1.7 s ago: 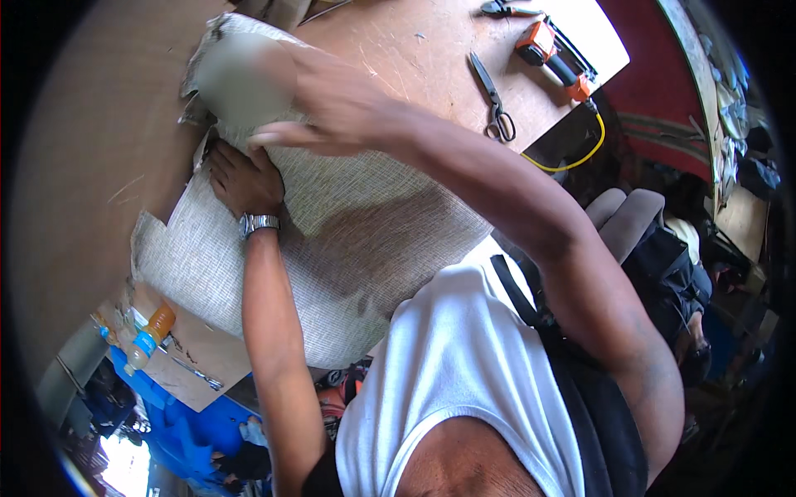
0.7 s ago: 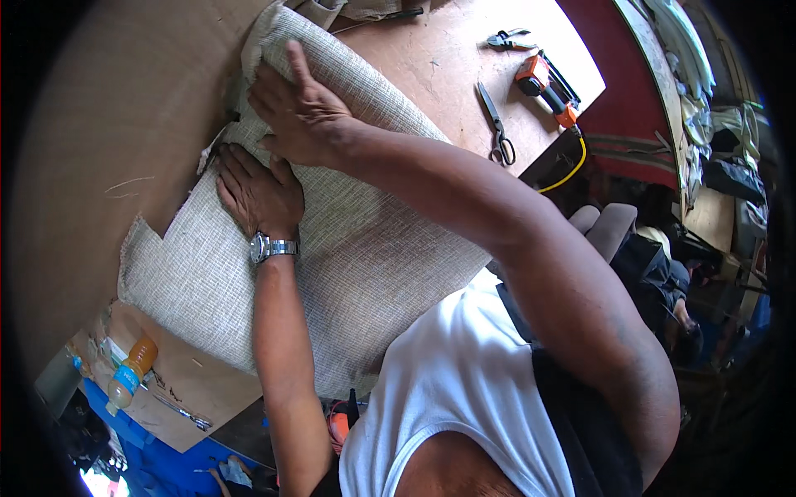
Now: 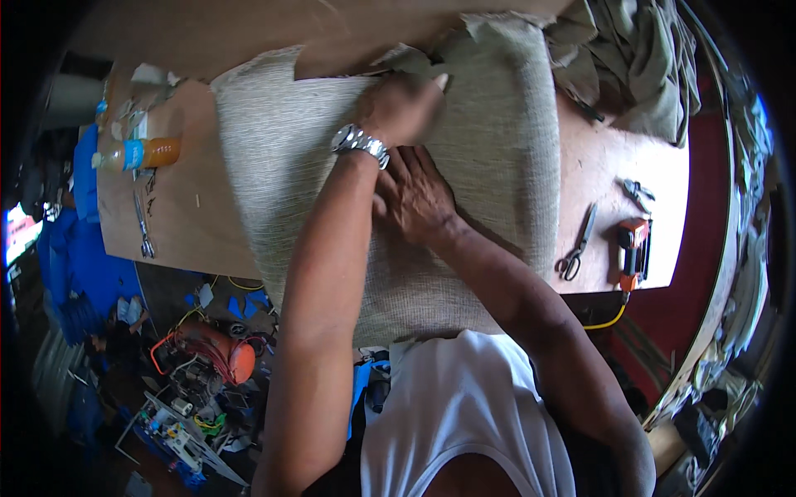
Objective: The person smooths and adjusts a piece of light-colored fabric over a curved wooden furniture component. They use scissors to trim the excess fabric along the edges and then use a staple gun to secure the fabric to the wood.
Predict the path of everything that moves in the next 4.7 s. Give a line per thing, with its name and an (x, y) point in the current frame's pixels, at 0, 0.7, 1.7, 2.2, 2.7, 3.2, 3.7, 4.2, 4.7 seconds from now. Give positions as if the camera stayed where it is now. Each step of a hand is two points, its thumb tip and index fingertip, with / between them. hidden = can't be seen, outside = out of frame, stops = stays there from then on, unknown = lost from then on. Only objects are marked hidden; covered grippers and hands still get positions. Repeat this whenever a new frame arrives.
light beige woven upholstery fabric: (404, 211) (389, 197) (372, 176) (382, 184) (378, 190) (393, 186) (394, 191) (384, 201) (394, 187)
left hand: (444, 81)/(411, 93) (297, 251)/(313, 236) (240, 119)/(233, 111) (231, 183)/(246, 170) (281, 234)/(290, 214) (295, 149)/(278, 113) (238, 248)/(241, 225) (285, 281)/(278, 257) (363, 178)/(326, 152)
right hand: (373, 195)/(373, 153) (389, 117)/(385, 79) (356, 125)/(360, 83) (370, 116)/(368, 73) (371, 113)/(369, 71) (354, 120)/(358, 78) (365, 107)/(364, 65) (361, 104)/(358, 62) (355, 111)/(354, 69)

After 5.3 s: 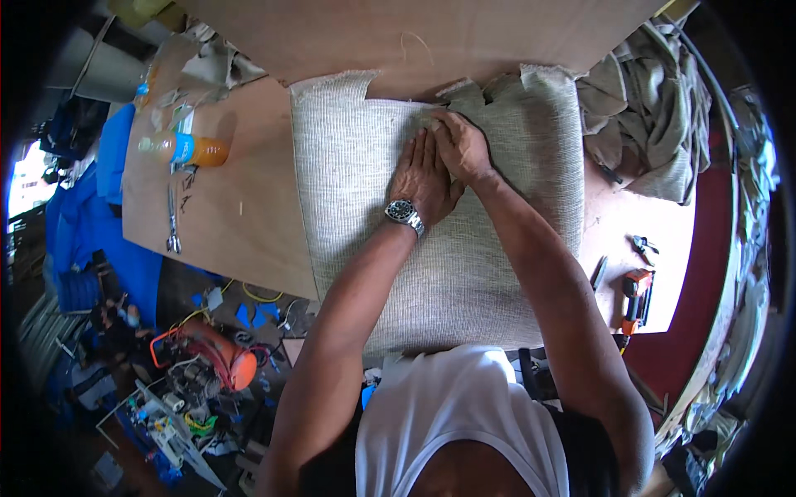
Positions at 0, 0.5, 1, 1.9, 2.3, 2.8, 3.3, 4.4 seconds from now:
right hand: (436, 126)/(433, 111) (439, 111)/(451, 111) (433, 105)/(445, 109) (443, 124)/(442, 125) (438, 108)/(447, 108) (443, 131)/(443, 127) (428, 127)/(432, 115) (447, 130)/(447, 119)

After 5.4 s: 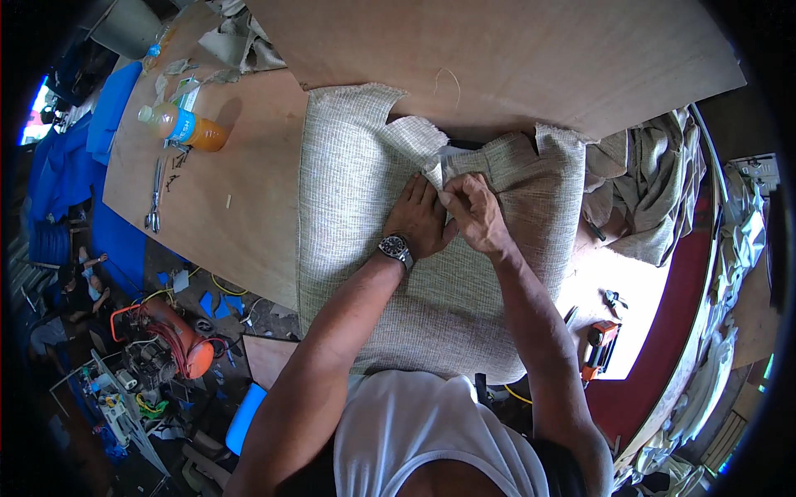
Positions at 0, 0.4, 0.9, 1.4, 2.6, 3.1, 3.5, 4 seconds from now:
light beige woven upholstery fabric: (435, 242) (437, 241) (433, 240) (435, 235) (423, 241) (428, 231) (421, 235) (418, 235)
left hand: (456, 222)/(442, 187) (462, 209)/(444, 166) (463, 204)/(442, 148) (466, 203)/(445, 146) (446, 172)/(437, 153) (422, 128)/(410, 107) (426, 135)/(403, 115) (420, 134)/(402, 110)
right hand: (446, 198)/(449, 189) (470, 167)/(477, 151) (462, 152)/(458, 141) (477, 143)/(479, 144) (450, 198)/(460, 165) (447, 176)/(456, 147) (444, 173)/(452, 146) (440, 173)/(451, 143)

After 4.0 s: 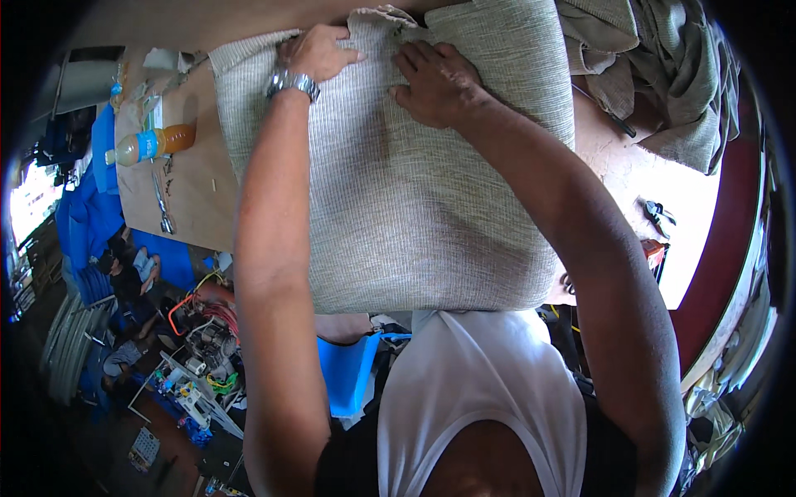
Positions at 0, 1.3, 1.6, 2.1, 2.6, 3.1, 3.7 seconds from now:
light beige woven upholstery fabric: (396, 162) (393, 161) (406, 156) (427, 138) (424, 145) (434, 140) (435, 146)
orange and black pneumatic staple gun: (653, 256) (653, 256) (653, 256) (642, 274) (651, 263) (714, 218) (444, 55)
left hand: (364, 54)/(340, 37) (367, 40)/(370, 29) (349, 43)/(350, 29) (349, 45)/(354, 26) (351, 37)/(355, 24) (369, 21)/(375, 18) (373, 21)/(377, 25)
right hand: (397, 87)/(404, 51) (397, 78)/(419, 62) (375, 75)/(386, 59) (651, 230)/(652, 212) (634, 269)/(661, 262) (690, 253)/(700, 241) (463, 75)/(432, 53)

